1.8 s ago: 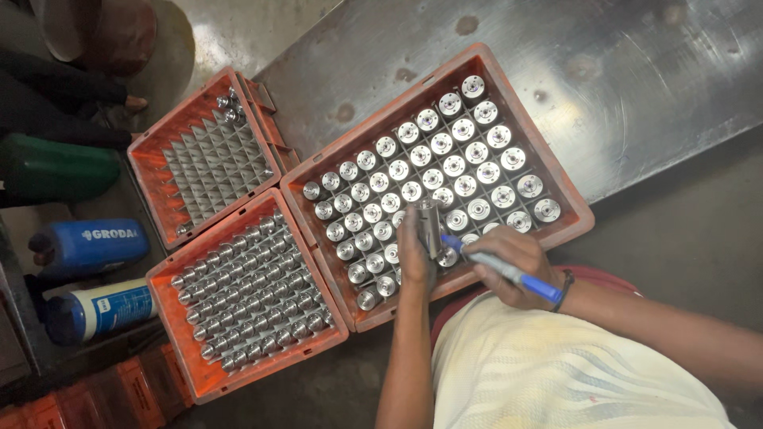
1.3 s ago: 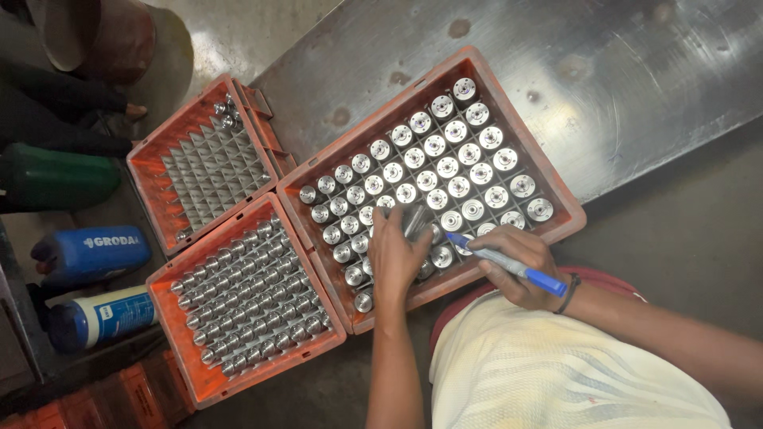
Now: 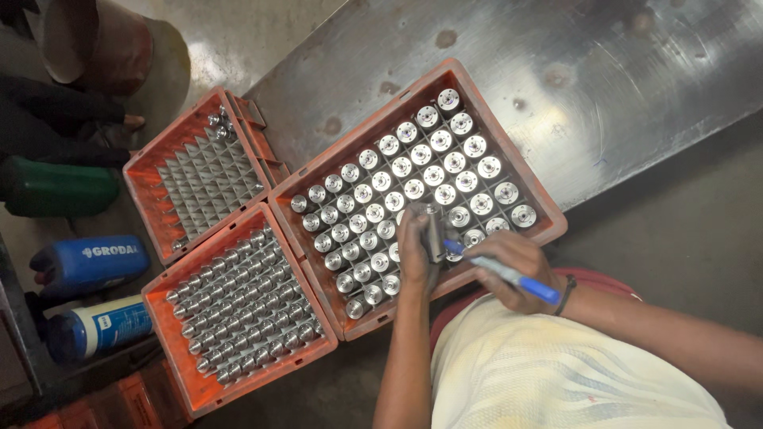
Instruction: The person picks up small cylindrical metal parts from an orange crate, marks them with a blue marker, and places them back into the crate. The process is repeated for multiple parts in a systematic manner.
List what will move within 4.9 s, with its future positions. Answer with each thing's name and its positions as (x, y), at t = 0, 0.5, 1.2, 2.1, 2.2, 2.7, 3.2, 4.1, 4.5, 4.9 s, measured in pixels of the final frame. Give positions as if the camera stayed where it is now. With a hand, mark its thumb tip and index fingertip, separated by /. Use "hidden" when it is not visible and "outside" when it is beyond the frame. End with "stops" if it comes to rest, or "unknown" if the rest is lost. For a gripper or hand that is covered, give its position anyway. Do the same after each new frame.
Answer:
blue marker: (501, 271) (512, 261) (498, 284) (554, 243) (552, 244) (512, 238) (499, 269) (523, 225) (513, 242) (507, 244)
cylindrical metal part: (433, 232) (429, 210) hidden hidden hidden hidden hidden hidden hidden hidden
cylindrical metal part: (445, 194) (445, 194) (435, 220) (432, 204) hidden hidden hidden (434, 178) stops
cylindrical metal part: (433, 175) (433, 175) (433, 175) (433, 175) (433, 175) (439, 209) (444, 216) hidden hidden hidden
cylindrical metal part: (421, 154) (421, 154) (421, 154) (421, 154) (421, 154) (421, 154) (421, 154) (399, 169) (437, 203) (434, 200)
left hand: (425, 217)/(432, 207) (453, 209)/(429, 199) (409, 205)/(435, 203) (442, 195)/(413, 191) (443, 192)/(417, 190) (417, 194)/(438, 192) (434, 204)/(443, 198) (395, 181)/(382, 160) (413, 195)/(441, 191) (422, 185)/(431, 180)
right hand: (479, 271)/(473, 254) (489, 255)/(483, 241) (475, 282)/(467, 266) (530, 246)/(520, 230) (529, 247)/(520, 233) (489, 238)/(483, 221) (479, 265)/(473, 251) (498, 224)/(490, 208) (488, 239)/(481, 229) (486, 245)/(477, 232)

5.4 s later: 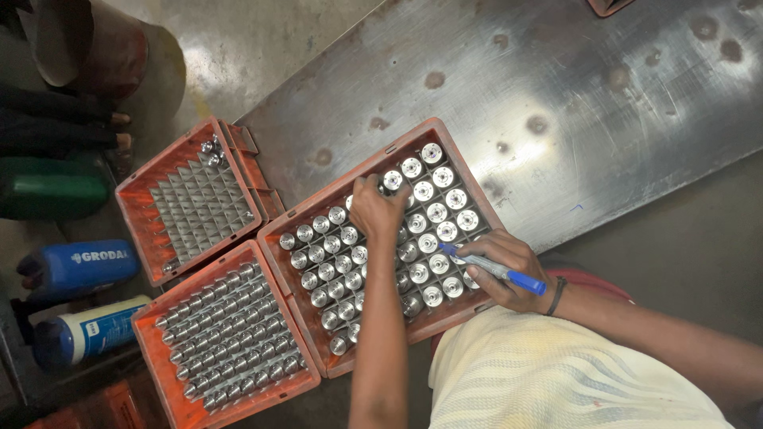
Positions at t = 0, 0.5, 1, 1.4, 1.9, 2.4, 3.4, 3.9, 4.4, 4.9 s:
blue marker: (492, 267) (482, 269) (482, 288) (493, 264) (471, 293) (480, 282) (463, 300) (470, 294) (471, 275) (458, 303)
cylindrical metal part: (392, 180) (420, 237) (421, 242) (394, 179) stops
cylindrical metal part: (374, 191) (374, 191) (374, 191) (374, 191) (395, 228) (416, 247) (377, 190) stops
cylindrical metal part: (354, 203) (354, 203) (354, 203) (354, 203) (354, 203) (354, 203) (368, 233) (408, 251) (357, 202) (357, 202)
cylindrical metal part: (366, 225) (366, 225) (366, 225) (366, 225) (366, 225) (366, 225) (366, 225) (366, 225) (366, 225) (373, 241)
left hand: (403, 192)/(379, 182) (402, 219)/(420, 215) (412, 227)/(418, 214) (398, 203)/(366, 188) (376, 211)/(400, 205) (414, 231)/(412, 221) (342, 223)/(366, 211) (406, 232)/(405, 224) (358, 221)/(342, 207) (353, 230)/(373, 222)
right hand: (470, 268)/(464, 253) (460, 272)/(454, 254) (462, 289)/(456, 276) (470, 262)/(464, 247) (453, 290)/(443, 277) (460, 279)/(452, 268) (447, 300)/(435, 287) (449, 294)/(441, 281) (447, 278)/(441, 264) (441, 303)/(432, 290)

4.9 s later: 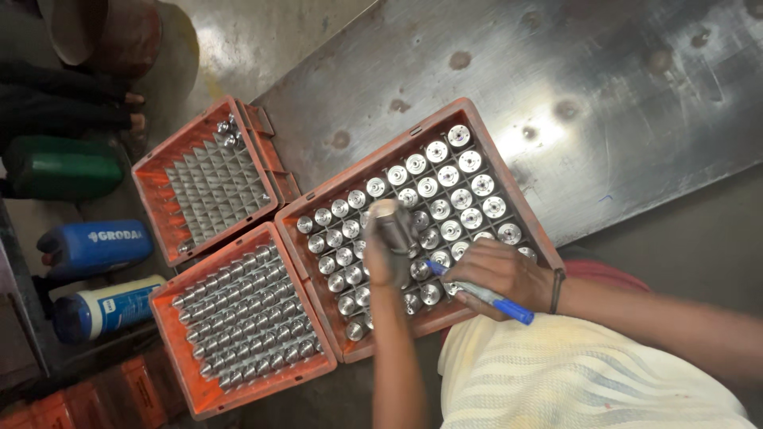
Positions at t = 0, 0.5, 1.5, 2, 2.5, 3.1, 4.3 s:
blue marker: (479, 292) (493, 279) (498, 273) (494, 279) (500, 264) (488, 291) (503, 263)
cylindrical metal part: (392, 226) (426, 238) (402, 217) (389, 207) hidden hidden hidden
cylindrical metal part: (408, 198) (408, 198) (382, 210) (429, 237) (403, 203) (410, 193) (410, 193)
cylindrical metal part: (420, 219) (420, 219) (420, 219) (420, 219) (420, 219) (402, 228) (425, 223)
left hand: (371, 214)/(392, 207) (421, 225)/(415, 213) (366, 211)/(370, 198) (421, 217)/(424, 210) (408, 210)/(390, 196) (382, 219)/(406, 207) (412, 218)/(398, 220)
right hand: (462, 291)/(452, 278) (470, 276)/(463, 267) (476, 271)/(467, 256) (475, 278)/(466, 267) (476, 267)/(468, 251) (472, 289)/(460, 275) (479, 265)/(473, 250)

